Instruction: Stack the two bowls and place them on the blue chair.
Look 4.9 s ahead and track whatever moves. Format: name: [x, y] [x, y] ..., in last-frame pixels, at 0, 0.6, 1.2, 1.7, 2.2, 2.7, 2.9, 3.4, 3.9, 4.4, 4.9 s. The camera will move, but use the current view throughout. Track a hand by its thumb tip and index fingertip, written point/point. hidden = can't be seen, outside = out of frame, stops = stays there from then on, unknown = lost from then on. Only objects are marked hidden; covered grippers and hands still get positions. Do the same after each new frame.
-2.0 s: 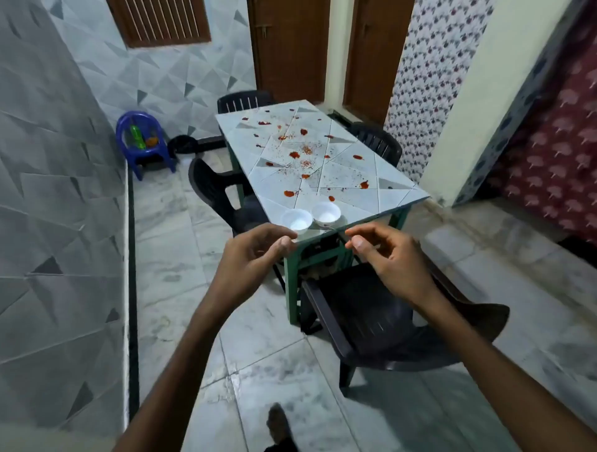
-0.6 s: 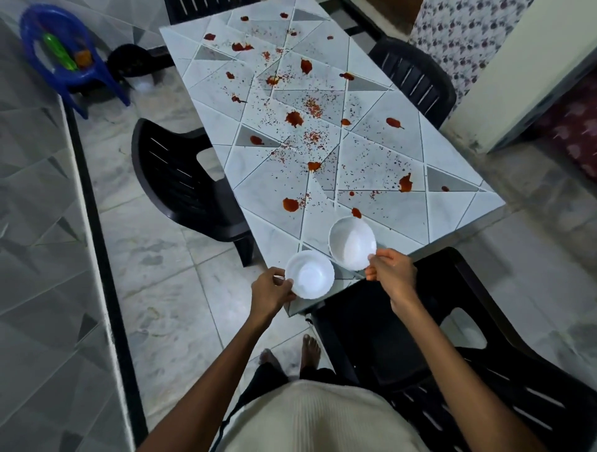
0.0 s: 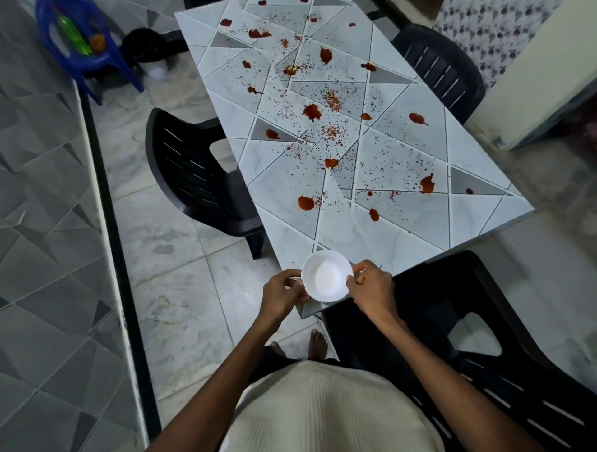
white bowl: [326, 276] [303, 266] [89, 218] outside outside outside outside outside [68, 43] stops
left hand: [299, 283]/[304, 277] [278, 266]/[283, 266] [64, 226]/[71, 221] outside outside outside outside outside [60, 47]/[61, 45] [59, 47]/[59, 45] [61, 41]/[57, 39]
right hand: [348, 278]/[353, 276] [329, 265]/[326, 252] [125, 214]/[125, 203] [11, 128]/[4, 115] outside outside outside outside [79, 44]/[84, 51] [80, 51]/[82, 52] [84, 50]/[86, 52]

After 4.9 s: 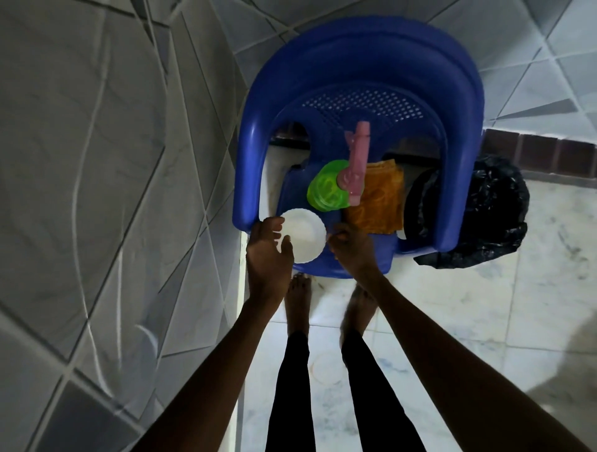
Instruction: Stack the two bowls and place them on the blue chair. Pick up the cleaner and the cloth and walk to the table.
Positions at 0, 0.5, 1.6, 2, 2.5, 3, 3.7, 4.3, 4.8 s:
green spray bottle with pink nozzle: [334, 184] [341, 179] [430, 219] hidden hidden hidden hidden hidden hidden
orange cloth: [378, 199] [372, 196] [574, 290] hidden hidden hidden hidden hidden hidden
left hand: [289, 238]/[280, 218] [363, 196]/[349, 162] outside unknown
right hand: [330, 236]/[329, 236] [372, 212]/[399, 198] [580, 323]/[562, 266] unknown

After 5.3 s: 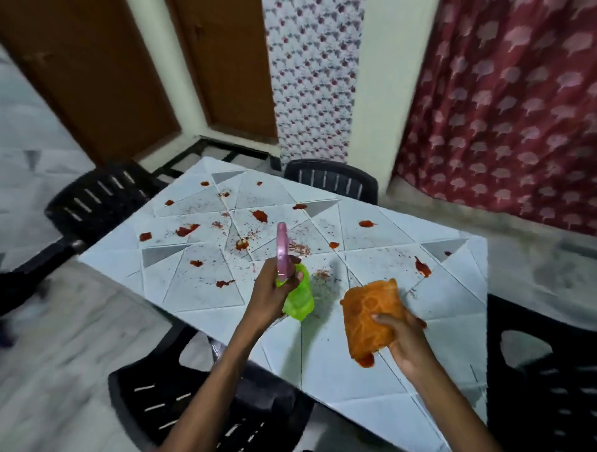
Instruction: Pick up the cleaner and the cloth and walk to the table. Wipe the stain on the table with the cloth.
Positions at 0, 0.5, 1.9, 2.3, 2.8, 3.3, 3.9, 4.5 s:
green spray bottle with pink nozzle: [294, 286] [244, 242] [228, 200] stops
orange cloth: [372, 319] [326, 259] [302, 229] [310, 231] [364, 258] [442, 285] [475, 294] [503, 271]
left hand: [300, 279]/[297, 275] [247, 221]/[242, 217] [230, 180]/[223, 175] [279, 228]/[282, 235] [356, 248]/[350, 242] [445, 294]/[449, 285] [461, 269]/[456, 276] [417, 258]/[407, 245]
right hand: [371, 319]/[374, 299] [324, 258]/[328, 246] [300, 229]/[306, 219] [309, 229]/[315, 225] [368, 264]/[370, 260] [456, 284]/[442, 292] [490, 278]/[465, 284] [505, 263]/[506, 256]

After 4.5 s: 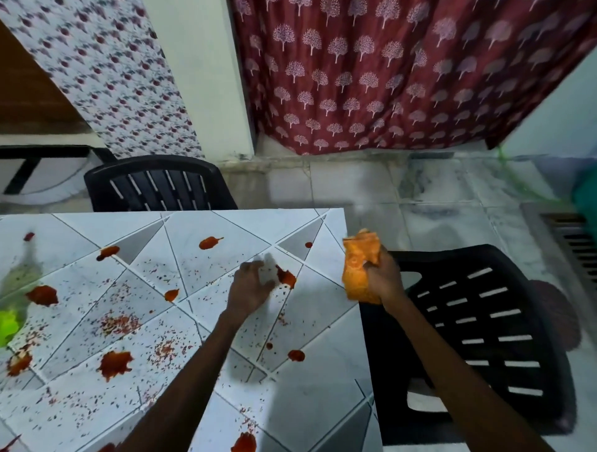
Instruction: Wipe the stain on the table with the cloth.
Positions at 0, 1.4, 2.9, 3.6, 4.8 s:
orange cloth: [362, 267] [298, 285] [288, 365] [217, 428] outside
left hand: [275, 281]/[261, 263] [217, 324]/[206, 295] [209, 436]/[179, 397] outside/[154, 424] outside/[49, 449]
right hand: [362, 258]/[362, 245] [293, 275]/[292, 274] [286, 354]/[283, 339] [215, 417]/[219, 394] [91, 451]/[108, 425]

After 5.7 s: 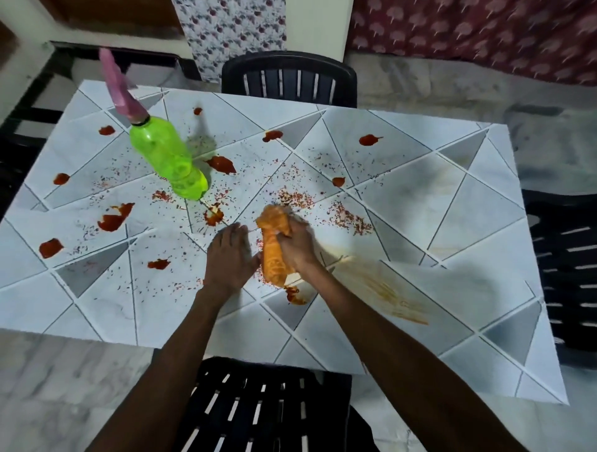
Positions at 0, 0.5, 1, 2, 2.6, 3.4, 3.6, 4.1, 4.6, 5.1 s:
orange cloth: [274, 244] [417, 224] [292, 208] [399, 171] [348, 166] [289, 151] [269, 164] [356, 166] [256, 193] [351, 230]
left hand: [262, 253]/[242, 234] [288, 223]/[272, 201] [270, 201]/[268, 198] [322, 189]/[307, 170] [312, 200]/[297, 174] [281, 188]/[262, 176] [274, 194]/[257, 183] [265, 196]/[249, 187] [244, 213]/[234, 201] [239, 243]/[228, 228]
right hand: [278, 236]/[273, 226] [422, 220]/[420, 205] [296, 196]/[289, 189] [397, 144]/[393, 159] [349, 151]/[349, 145] [284, 135]/[280, 135] [268, 153]/[262, 149] [357, 156]/[354, 146] [256, 180]/[249, 176] [350, 221]/[350, 209]

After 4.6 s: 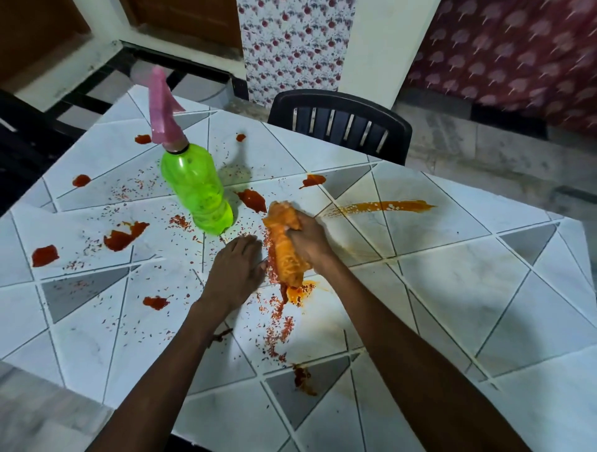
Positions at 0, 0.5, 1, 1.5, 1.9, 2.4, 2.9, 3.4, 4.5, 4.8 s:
orange cloth: [285, 243] [387, 316] [248, 286] [371, 396] [251, 368] [242, 360] outside [172, 361] [170, 302] [199, 306]
left hand: [265, 263]/[257, 245] [253, 303]/[243, 279] [207, 315]/[204, 295] [221, 358]/[210, 315] [189, 388]/[180, 317] [182, 391]/[167, 324] [185, 392]/[181, 326] [139, 371]/[149, 307] [137, 219]/[143, 184] [177, 195]/[183, 136]
right hand: [287, 230]/[281, 222] [389, 306]/[391, 288] [252, 274]/[255, 258] [373, 386]/[375, 357] [247, 345]/[255, 336] [245, 355]/[257, 332] outside/[370, 427] [185, 353]/[183, 340] [175, 294]/[196, 290] [205, 298]/[227, 300]

